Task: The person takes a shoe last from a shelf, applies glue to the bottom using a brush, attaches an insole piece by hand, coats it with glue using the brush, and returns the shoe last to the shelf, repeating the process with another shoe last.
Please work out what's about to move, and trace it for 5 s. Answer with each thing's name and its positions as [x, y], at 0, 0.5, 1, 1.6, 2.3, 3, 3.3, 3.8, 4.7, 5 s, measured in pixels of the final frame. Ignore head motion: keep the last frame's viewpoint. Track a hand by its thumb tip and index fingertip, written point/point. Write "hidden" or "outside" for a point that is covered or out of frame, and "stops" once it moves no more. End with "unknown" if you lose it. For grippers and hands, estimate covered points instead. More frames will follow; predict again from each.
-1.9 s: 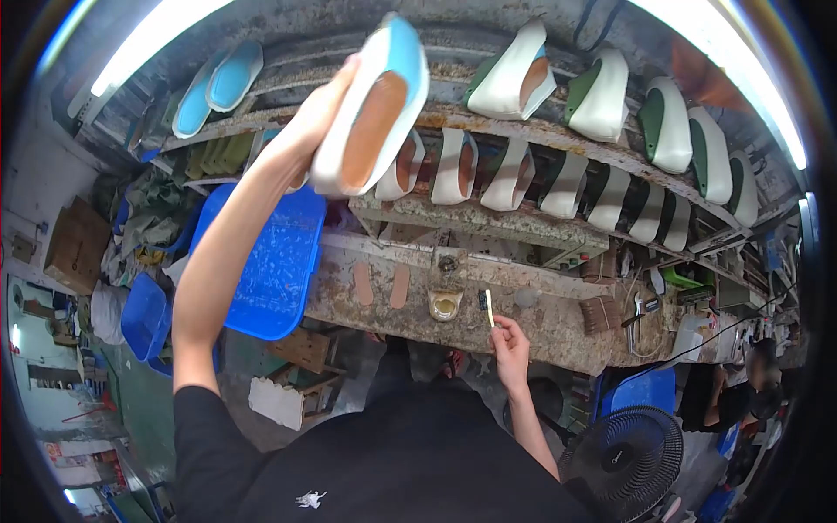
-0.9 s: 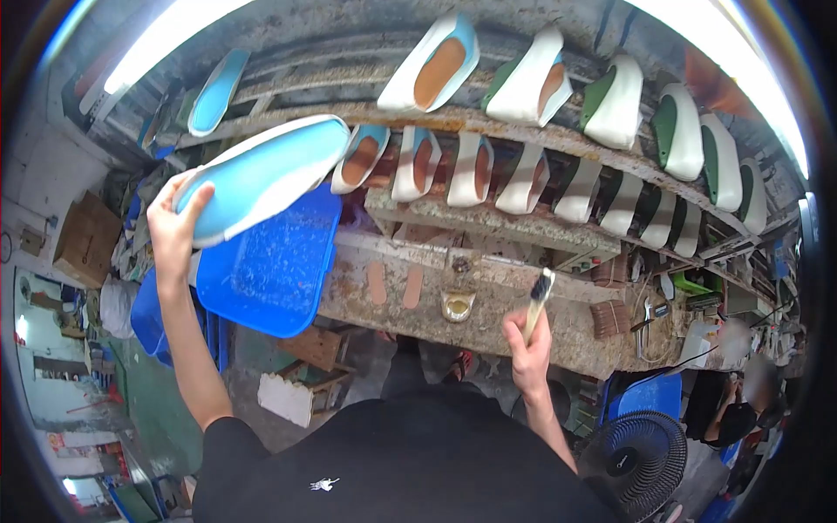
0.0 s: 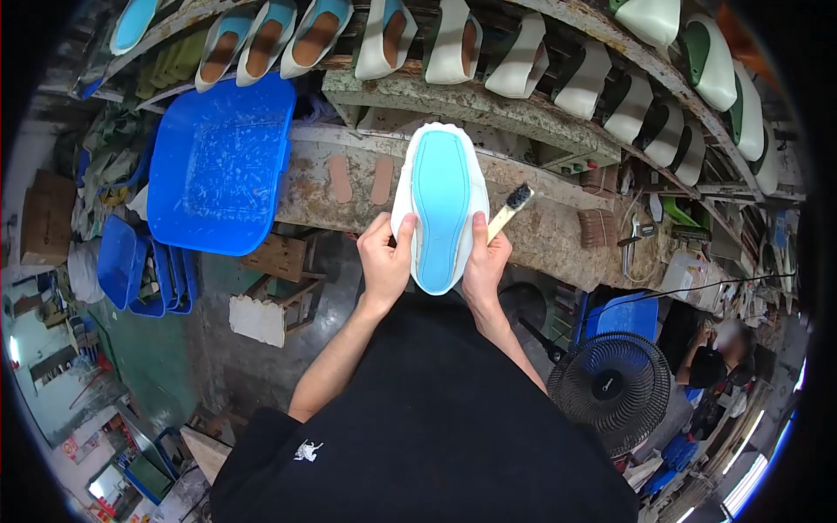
white shoe on last with blue bottom: [441, 207] [379, 243] [342, 260] [339, 250] [341, 251] [404, 211] [392, 208] [377, 208] [335, 193] [318, 191]
cream glue brush with black bristles: [507, 213] [478, 204] [442, 205] [433, 209] [431, 233] [422, 234] [391, 263] [349, 205] [307, 193] [327, 246]
left hand: [413, 217]/[411, 226] [340, 244]/[374, 230] [294, 271]/[345, 247] [301, 260]/[334, 240] [298, 269]/[330, 242] [358, 210]/[404, 194] [355, 223]/[393, 204] [344, 226]/[381, 200] [306, 219]/[346, 190] [289, 218]/[330, 189]
right hand: [481, 213]/[462, 223] [476, 219]/[469, 222] [448, 215]/[453, 211] [442, 218]/[446, 216] [437, 231]/[432, 239] [473, 251]/[438, 232] [441, 284]/[405, 258] [402, 246]/[375, 204] [366, 240]/[344, 193] [371, 277]/[352, 246]

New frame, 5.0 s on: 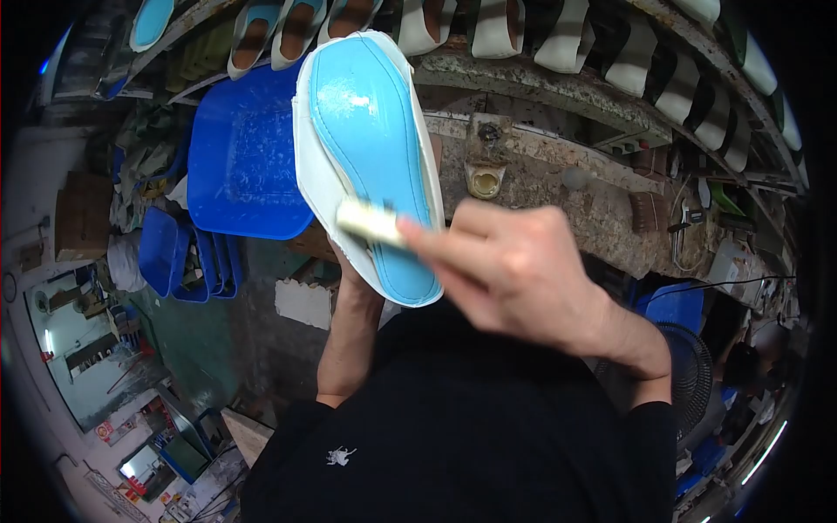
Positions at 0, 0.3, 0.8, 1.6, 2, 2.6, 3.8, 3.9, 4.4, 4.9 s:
white shoe on last with blue bottom: [370, 167] [359, 162] [350, 166] [348, 159] [369, 183] [368, 185] [364, 200] [356, 194] [376, 213] [363, 238]
cream glue brush with black bristles: [383, 226] [414, 281] [442, 249] [420, 235] [414, 169] [428, 174] [417, 117] [422, 160] [476, 158] [489, 184]
left hand: [338, 199]/[381, 167] [312, 192]/[345, 153] [295, 178]/[337, 144] [294, 177]/[326, 144] [321, 193]/[350, 163] [312, 196]/[348, 166] [317, 222]/[347, 188] [315, 216]/[339, 181] [346, 242]/[362, 214] [340, 259]/[364, 240]
right hand: [433, 261]/[411, 226] [466, 305]/[432, 276] [475, 273]/[455, 251] [454, 260]/[436, 236] [461, 209]/[435, 188] [466, 201]/[448, 173] [452, 151]/[433, 120] [464, 203]/[440, 165] [492, 169]/[486, 155] [498, 196]/[496, 188]

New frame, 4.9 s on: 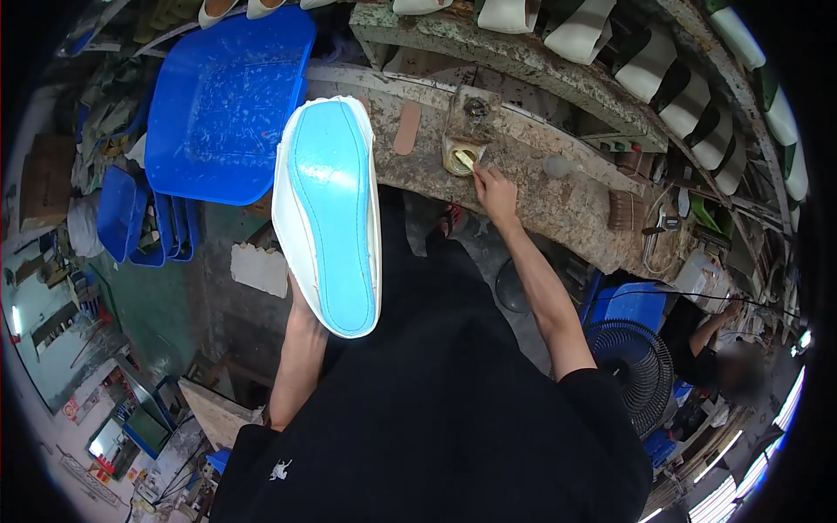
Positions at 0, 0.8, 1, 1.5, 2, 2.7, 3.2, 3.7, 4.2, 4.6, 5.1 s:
white shoe on last with blue bottom: [328, 213] [342, 206] [358, 204] [429, 194] [431, 197] [420, 199] [403, 187] [378, 155] [418, 156] [438, 167] [417, 297]
cream glue brush with black bristles: [468, 162] [476, 187] [532, 209] [527, 137] [526, 91] [556, 32] [481, 70] [457, 199] [474, 132] [509, 127] [515, 224]
left hand: [300, 236]/[328, 215] [331, 234]/[352, 211] [339, 224]/[361, 206] [394, 187]/[427, 180] [369, 204]/[411, 183] [360, 216]/[407, 188] [351, 207]/[390, 173] [329, 176]/[354, 136] [388, 175]/[376, 122] [383, 181]/[409, 143] [344, 235]/[393, 231]
right hand: [476, 175]/[475, 167] [484, 186]/[476, 188] [539, 207]/[531, 209] [553, 175]/[545, 145] [564, 138]/[554, 101] [577, 65]/[569, 39] [512, 99]/[499, 74] [488, 235]/[481, 204] [498, 174]/[493, 145] [527, 169]/[526, 138] [565, 220]/[528, 206]

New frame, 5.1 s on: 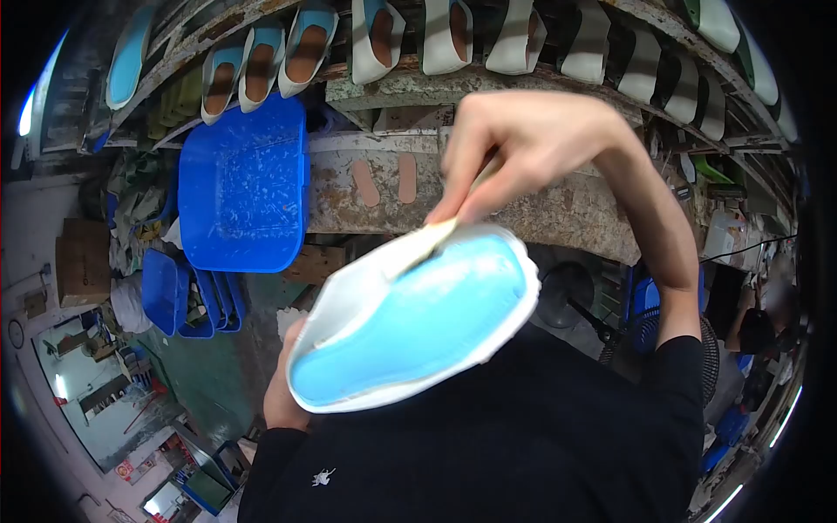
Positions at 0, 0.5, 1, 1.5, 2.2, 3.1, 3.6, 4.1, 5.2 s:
white shoe on last with blue bottom: [412, 318] [402, 241] [396, 269] [396, 267] [375, 233] [399, 264] [364, 283] [275, 254] [400, 225]
cream glue brush with black bristles: [432, 238] [442, 161] [453, 162] [396, 179] [411, 236] [446, 161] [448, 172] [474, 203] hidden
brown insole piece: [407, 178] [407, 178] [407, 178] [407, 178] [407, 178] [407, 178] [407, 178] [407, 178] [399, 256]
left hand: [342, 277]/[386, 268] [355, 237]/[382, 218] [363, 271]/[391, 251] [364, 279]/[386, 250] [348, 252]/[373, 226] [363, 269]/[390, 252] [339, 276]/[390, 268] [267, 264]/[294, 234] [363, 227]/[405, 205]
right hand: [470, 224]/[443, 222] [466, 177]/[454, 171] [483, 168]/[468, 159] [439, 186]/[424, 181] [452, 254]/[431, 229] [475, 165]/[461, 157] [466, 175]/[462, 169] [489, 205]/[492, 194] [402, 227]/[401, 202]

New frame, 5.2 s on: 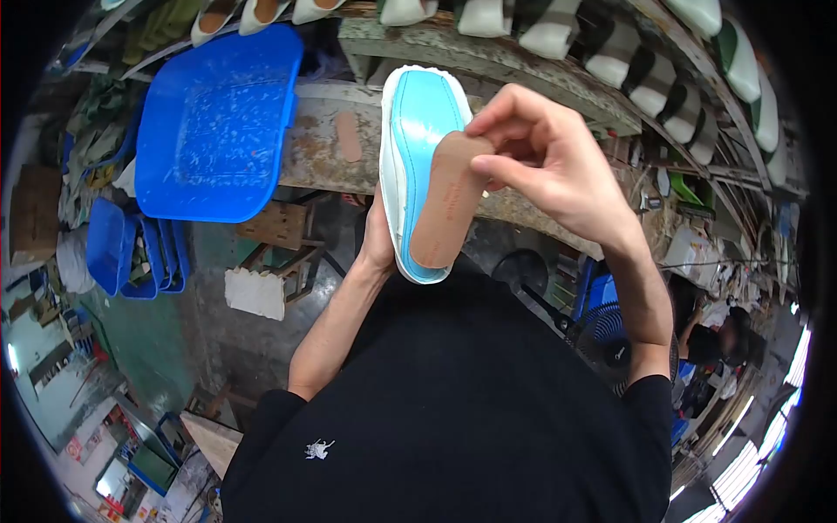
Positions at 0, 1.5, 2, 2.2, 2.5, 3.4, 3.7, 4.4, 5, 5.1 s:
white shoe on last with blue bottom: [424, 173] [445, 177] [318, 201] [313, 199] [337, 190] [371, 181] [398, 168] [388, 178] [456, 175] [449, 174]
cream glue brush with black bristles: hidden hidden [463, 175] [462, 175] [463, 170] [545, 160] [522, 158] [570, 177] [495, 160] [480, 274]
brown insole piece: [449, 199] [462, 238] [335, 235] [330, 234] [354, 223] [388, 216] [418, 202] [406, 208] [467, 231] [460, 221]
left hand: [384, 166]/[428, 153] [400, 179]/[461, 155] [296, 225]/[330, 200] [288, 221]/[319, 199] [308, 208]/[338, 186] [341, 190]/[376, 172] [372, 172]/[407, 157] [365, 180]/[400, 166] [415, 165]/[455, 149] [406, 168]/[446, 153]
right hand: [476, 162]/[476, 136] [470, 290]/[462, 197] [467, 189]/[474, 173] [471, 192]/[474, 187] [474, 180]/[478, 177] [562, 167]/[546, 169] [545, 171]/[530, 163] [587, 193]/[575, 184] [544, 189]/[528, 165] [533, 275]/[506, 263]

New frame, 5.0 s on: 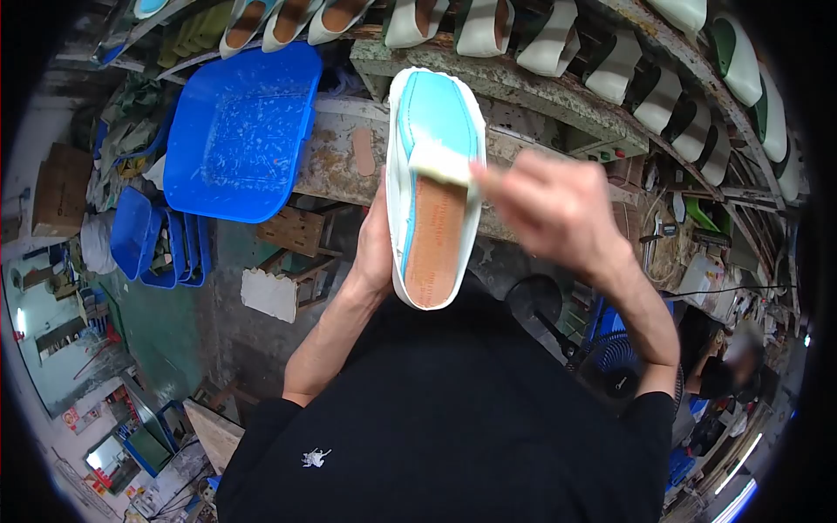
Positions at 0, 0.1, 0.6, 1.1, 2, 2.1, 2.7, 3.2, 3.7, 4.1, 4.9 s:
white shoe on last with blue bottom: [435, 187] [430, 186] [409, 188] [424, 189] [394, 162] [389, 151] outside outside stops
white shoe on last with blue bottom: [150, 7] [150, 7] [150, 7] [150, 7] [150, 7] [150, 7] [150, 7] [150, 7] [107, 38] [255, 274] [528, 242]
cream glue brush with black bristles: [451, 169] [433, 275] [448, 237] [438, 223] [403, 234] [365, 252] [383, 149] [494, 307] [511, 236] [400, 159] [600, 249]
brown insole piece: [437, 238] [432, 228] [417, 233] [427, 235] [385, 203] [378, 191] outside outside stops
left hand: [385, 174]/[431, 162] [378, 177]/[423, 166] [356, 189]/[402, 170] [366, 187]/[416, 173] [335, 155]/[390, 141] [327, 143]/[380, 134] unknown
right hand: [503, 197]/[482, 173] [490, 281]/[456, 264] [501, 254]/[482, 243] [480, 243]/[474, 234] [452, 251]/[454, 248] [416, 261]/[404, 253] [382, 197]/[393, 162] [486, 320]/[488, 298] [479, 260]/[478, 263] [332, 283]/[374, 211] [543, 264]/[559, 230]

